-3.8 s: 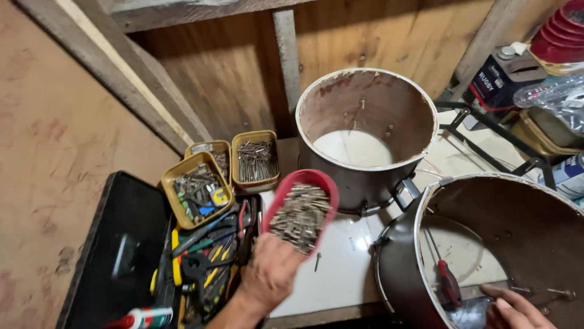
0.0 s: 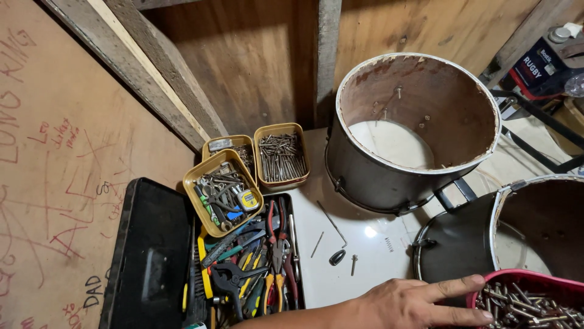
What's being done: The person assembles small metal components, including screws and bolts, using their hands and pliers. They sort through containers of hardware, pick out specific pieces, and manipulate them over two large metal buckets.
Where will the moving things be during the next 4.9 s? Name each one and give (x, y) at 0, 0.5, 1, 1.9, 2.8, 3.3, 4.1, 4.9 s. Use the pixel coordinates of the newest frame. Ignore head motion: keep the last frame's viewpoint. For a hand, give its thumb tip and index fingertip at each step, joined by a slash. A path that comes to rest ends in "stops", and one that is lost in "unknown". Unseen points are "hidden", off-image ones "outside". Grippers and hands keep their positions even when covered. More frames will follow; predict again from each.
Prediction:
red oval tub of bolts: hidden hidden (545, 319) (536, 314) (561, 320) (555, 322) (550, 323) (548, 322)
handful of steel bolts: hidden hidden hidden hidden hidden hidden (573, 283) (561, 266)
left hand: outside/(485, 315) outside/(486, 314) outside/(493, 313) outside outside outside/(574, 308) (579, 315)/outside (576, 299)/(576, 262)

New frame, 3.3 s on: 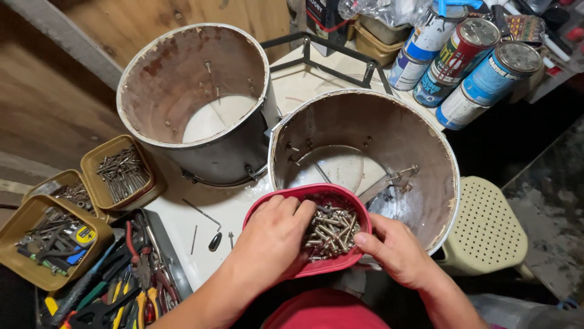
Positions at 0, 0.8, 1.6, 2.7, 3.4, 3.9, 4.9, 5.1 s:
handful of steel bolts: hidden (273, 200) (262, 190) hidden hidden hidden hidden hidden
small metal washer: hidden hidden hidden hidden (264, 204) (245, 203) hidden hidden
left hand: (299, 247)/(308, 213) (284, 223)/(283, 191) (277, 212)/(275, 182) (291, 218)/(297, 216) (261, 214)/(265, 207) (248, 215)/(241, 202) (318, 253)/(327, 205) (310, 256)/(332, 203)

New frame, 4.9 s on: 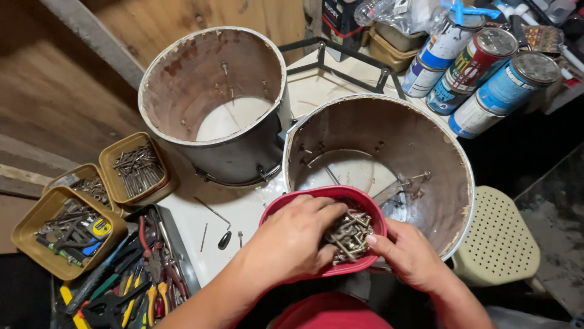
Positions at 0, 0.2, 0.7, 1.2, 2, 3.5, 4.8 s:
red oval tub of bolts: (323, 229) (323, 231) (325, 234) (327, 235) (332, 239) (321, 236) (319, 234)
left hand: (333, 253)/(343, 206) (325, 256)/(349, 205) (313, 221)/(333, 199) (301, 249)/(337, 210) (298, 233)/(328, 204) (328, 249)/(331, 206) (336, 248)/(336, 218)
right hand: (367, 236)/(366, 240) (367, 236)/(364, 237) (369, 246)/(357, 223) (369, 246)/(360, 230) (368, 254)/(362, 227) (371, 249)/(360, 227) (369, 245)/(361, 234)

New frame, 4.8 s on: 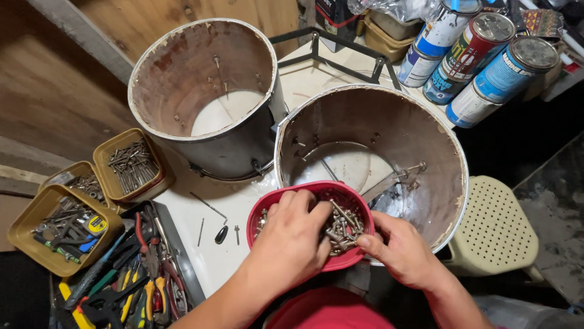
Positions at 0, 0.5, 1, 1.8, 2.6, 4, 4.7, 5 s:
red oval tub of bolts: (310, 227) (318, 227) (318, 229) (322, 225) (320, 227) (321, 225) (305, 237) (310, 238)
left hand: (327, 241)/(326, 211) (359, 235)/(356, 215) (370, 271)/(325, 203) (394, 287)/(350, 216) (311, 210)/(319, 246) (245, 207)/(248, 204) (257, 209)/(258, 221) (284, 179)/(280, 187)
right hand: (359, 237)/(353, 226) (371, 228)/(369, 235) (366, 234)/(356, 214) (370, 228)/(376, 243) (367, 230)/(373, 245) (368, 229)/(376, 246) (366, 230)/(352, 224) (353, 238)/(344, 230)

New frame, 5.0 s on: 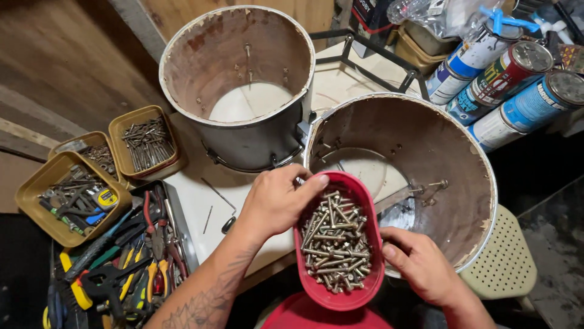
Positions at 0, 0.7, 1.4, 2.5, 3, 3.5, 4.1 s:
red oval tub of bolts: (338, 240) (342, 233) (340, 234) (343, 236) (343, 236) (348, 232) (349, 233)
left hand: (323, 177)/(313, 185) (318, 158)/(319, 164) (381, 279)/(369, 243) (369, 275)/(368, 247) (369, 282)/(370, 240) (367, 272)/(372, 237) (382, 281)/(375, 251)
right hand: (382, 246)/(368, 237) (370, 255)/(363, 250) (372, 254)/(368, 253) (377, 251)/(373, 255) (378, 248)/(374, 255) (385, 248)/(371, 246) (386, 245)/(371, 249)

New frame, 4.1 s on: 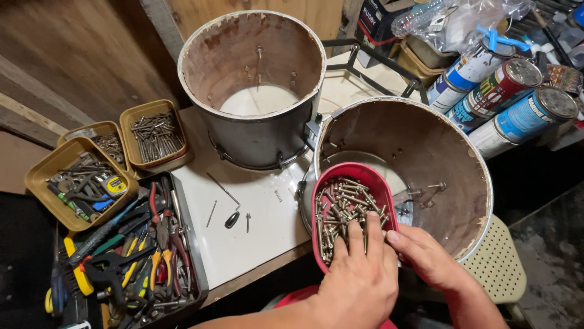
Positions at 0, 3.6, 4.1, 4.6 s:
red oval tub of bolts: (354, 225) (187, 152) (159, 128) (147, 122)
left hand: (388, 265)/(381, 238) (179, 172)/(183, 173) (149, 144)/(153, 146) (157, 138)/(151, 133)

